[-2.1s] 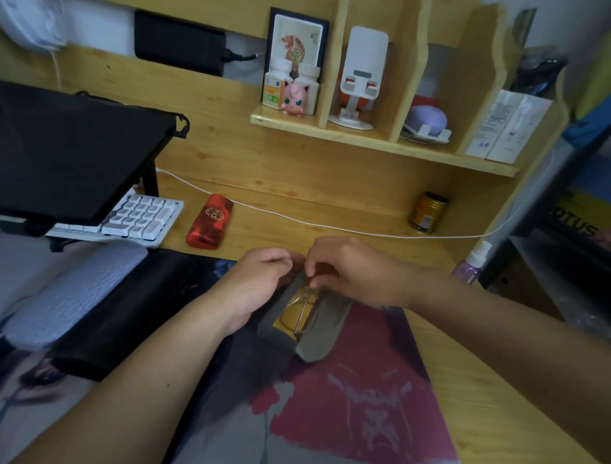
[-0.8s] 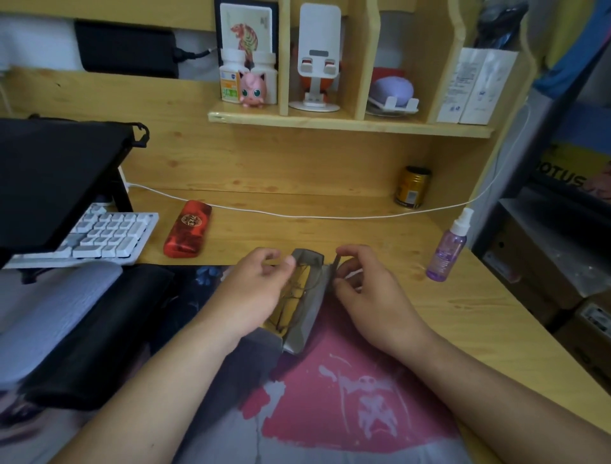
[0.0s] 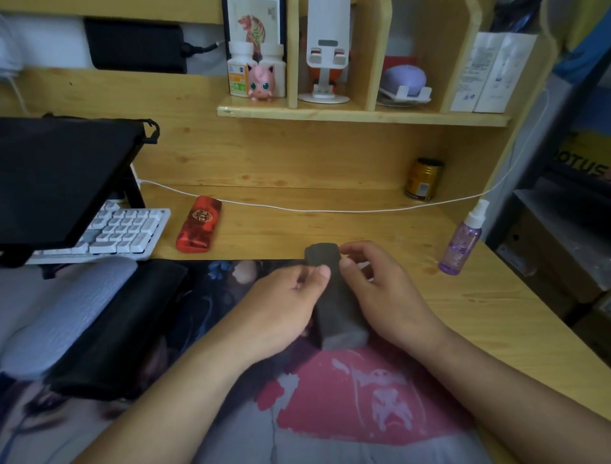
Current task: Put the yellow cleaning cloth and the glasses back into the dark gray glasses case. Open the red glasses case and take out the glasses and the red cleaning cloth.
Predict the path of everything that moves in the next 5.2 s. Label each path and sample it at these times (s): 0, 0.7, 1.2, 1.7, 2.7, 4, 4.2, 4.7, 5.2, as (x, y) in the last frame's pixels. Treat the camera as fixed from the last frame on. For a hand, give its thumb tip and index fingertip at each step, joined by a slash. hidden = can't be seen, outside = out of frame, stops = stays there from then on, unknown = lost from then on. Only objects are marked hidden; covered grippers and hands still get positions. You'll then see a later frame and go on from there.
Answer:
dark gray glasses case: (335, 297) (335, 291) (242, 326) (277, 298) (267, 220) stops
red glasses case: (200, 224) (216, 201) (115, 272) (211, 258) (310, 276) (322, 298) (320, 300) (327, 279) (320, 283)
black glasses case: (121, 328) (126, 328) (130, 328) (238, 301) (232, 220) stops
red cleaning cloth: hidden hidden hidden hidden hidden hidden hidden (326, 296) (312, 301)
left hand: (330, 264)/(332, 278) (234, 201)/(198, 200) (103, 308)/(97, 255) (210, 282)/(199, 245) (292, 298)/(305, 256) (308, 322)/(311, 260) (311, 328)/(314, 253) (311, 312)/(299, 230) (311, 317)/(306, 236)
right hand: (342, 258)/(338, 247) (332, 284)/(334, 253) (236, 333)/(254, 277) (240, 361)/(266, 271) (368, 215)/(352, 228) (334, 306)/(320, 272) (339, 285)/(322, 269) (359, 241)/(355, 236) (336, 283)/(338, 290)

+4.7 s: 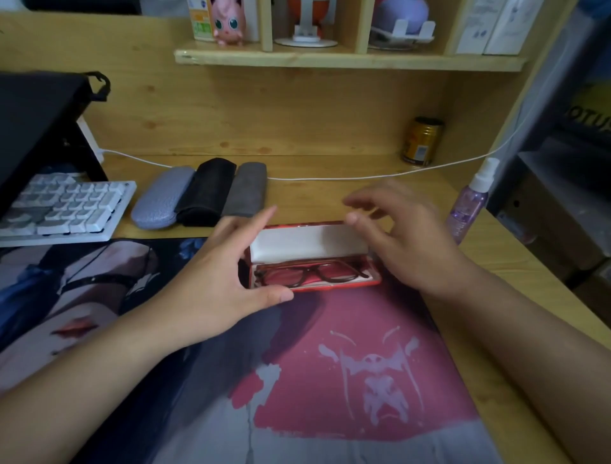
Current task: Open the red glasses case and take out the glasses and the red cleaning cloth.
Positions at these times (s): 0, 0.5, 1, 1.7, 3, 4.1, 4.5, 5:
red glasses case: (311, 256) (304, 261) (300, 259) (268, 235) (290, 242) (258, 240) (252, 236) (275, 244)
brown-framed glasses: (311, 274) (301, 279) (306, 271) (295, 275) (301, 318) stops
red cleaning cloth: (311, 276) (292, 281) (296, 276) (262, 250) (268, 254) hidden hidden (246, 190)
pale pink cleaning cloth: hidden hidden hidden (301, 253) (301, 264) hidden hidden (308, 279)
left hand: (293, 295)/(277, 200) (295, 299)/(286, 207) (287, 300)/(284, 206) (249, 275)/(246, 194) (270, 280)/(268, 189) (264, 278)/(255, 188) stops
right hand: (348, 211)/(344, 205) (322, 260)/(326, 268) (339, 248)/(344, 256) (330, 257)/(342, 260) (312, 243)/(315, 252) (274, 259)/(259, 268) (262, 266)/(255, 266) (308, 148)/(306, 148)

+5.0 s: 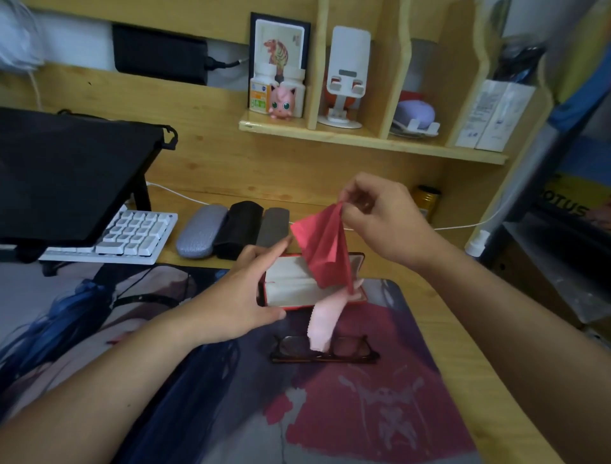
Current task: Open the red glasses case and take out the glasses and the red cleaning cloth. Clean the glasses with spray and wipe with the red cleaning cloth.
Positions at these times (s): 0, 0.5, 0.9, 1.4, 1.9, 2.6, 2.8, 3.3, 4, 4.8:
red glasses case: (304, 282) (308, 280) (306, 272) (309, 270) (312, 272) (316, 272) (314, 275) (317, 275) (307, 275) (288, 273)
red cleaning cloth: (325, 245) (408, 269) (404, 319) stops
pale pink cleaning cloth: (329, 316) (328, 315) (324, 311) (310, 306) (322, 298) (328, 278) (319, 285) (324, 283) (315, 281) (292, 288)
left hand: (286, 312)/(290, 234) (283, 311)/(287, 233) (266, 300)/(304, 254) (290, 293)/(300, 278) (326, 313)/(296, 304) (312, 284)/(294, 282) (279, 276)/(281, 286) (280, 280)/(280, 286) (252, 299)/(276, 299) (236, 292)/(257, 292)
right hand: (342, 209)/(340, 209) (374, 232)/(371, 238) (352, 286)/(329, 281) (324, 267)/(342, 280) (343, 278)/(332, 271) (341, 260)/(339, 270) (335, 258)/(341, 278) (343, 269)/(356, 278) (345, 259)/(349, 259) (347, 294)/(306, 285)

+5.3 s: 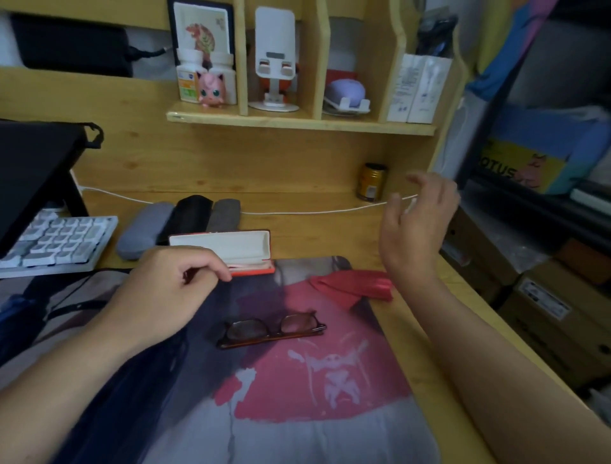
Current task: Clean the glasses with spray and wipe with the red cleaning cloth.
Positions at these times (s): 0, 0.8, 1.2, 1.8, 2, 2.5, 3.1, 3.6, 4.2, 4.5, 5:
brown-framed glasses: (272, 330) (285, 323) (278, 302) (262, 267) (256, 282) (262, 302) (264, 291) (255, 259) (220, 244) (217, 247) (239, 250)
purple spray bottle: (373, 238) (343, 248) (362, 243) (313, 275) (307, 286) (317, 292) (327, 284) (339, 277) (308, 277) (284, 290) (311, 299)
left hand: (209, 271)/(235, 280) (243, 340)/(230, 337) (241, 291)/(236, 299) (220, 283)/(214, 290) (223, 294)/(213, 293) (221, 285)/(223, 290) (225, 274)/(230, 268) (202, 234)/(210, 224) (168, 219)/(176, 210) (157, 220)/(159, 219) (192, 231)/(191, 226)
right hand: (396, 195)/(407, 176) (314, 246)/(324, 259) (339, 229)/(340, 236) (298, 272)/(289, 263) (295, 285)/(300, 285) (302, 292)/(316, 294) (304, 289)/(313, 290) (307, 248)/(307, 250) (310, 232)/(300, 232) (289, 252)/(263, 278) (299, 225)/(290, 294)

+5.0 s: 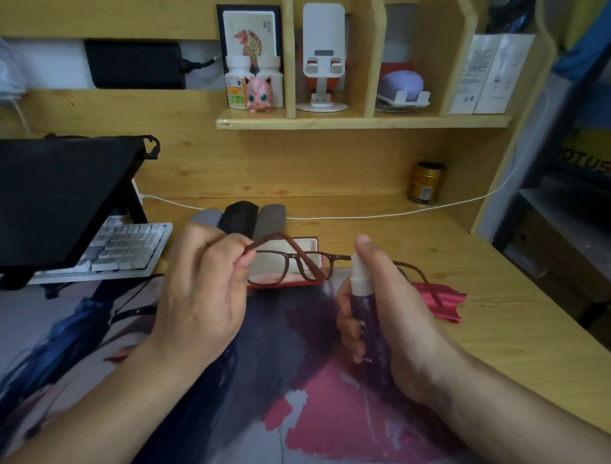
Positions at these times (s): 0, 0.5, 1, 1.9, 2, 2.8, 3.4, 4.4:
brown-framed glasses: (289, 263) (295, 262) (315, 266) (303, 236) (309, 241) (299, 245) (248, 270) (294, 260)
purple spray bottle: (368, 320) (366, 325) (340, 326) (313, 301) (313, 301) (361, 296) (324, 315) (324, 315)
left hand: (241, 244)/(241, 238) (245, 245)/(242, 238) (262, 246)/(259, 238) (250, 253)/(261, 246) (252, 252)/(264, 244) (241, 253)/(249, 252) (219, 226)/(232, 215) (246, 244)/(253, 228)
right hand: (356, 237)/(345, 314) (345, 249)/(342, 311) (316, 240)/(315, 323) (310, 255)/(313, 321) (310, 252)/(317, 317) (372, 232)/(342, 295) (322, 264)/(316, 272) (386, 259)/(382, 258)

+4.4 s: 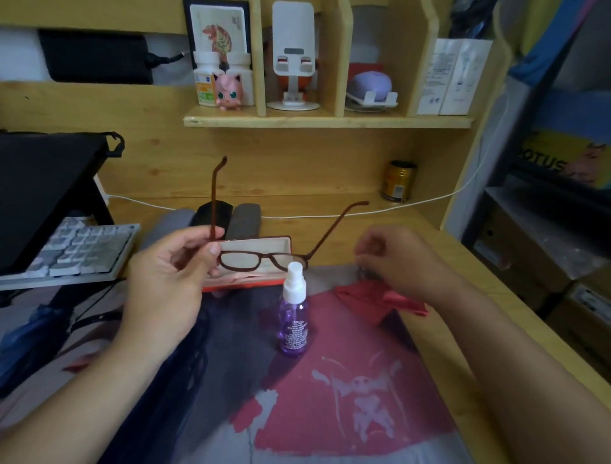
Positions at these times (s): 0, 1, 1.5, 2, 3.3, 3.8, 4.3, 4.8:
brown-framed glasses: (264, 259) (255, 259) (254, 259) (255, 259) (254, 260) (254, 261) (250, 255) (227, 242)
red cleaning cloth: (377, 299) (359, 256) (342, 259) (358, 281) (338, 257) (350, 279) (342, 234) (177, 222)
left hand: (215, 245)/(221, 228) (202, 243)/(206, 223) (201, 242)/(207, 224) (201, 242)/(206, 223) (200, 241)/(205, 222) (200, 242)/(205, 223) (190, 230)/(198, 215) (168, 226)/(180, 220)
right hand: (357, 257)/(354, 255) (367, 221)/(356, 225) (350, 240)/(355, 240) (346, 244)/(348, 246) (351, 239)/(352, 234) (364, 245)/(361, 246) (348, 197)/(345, 169) (254, 208)/(261, 226)

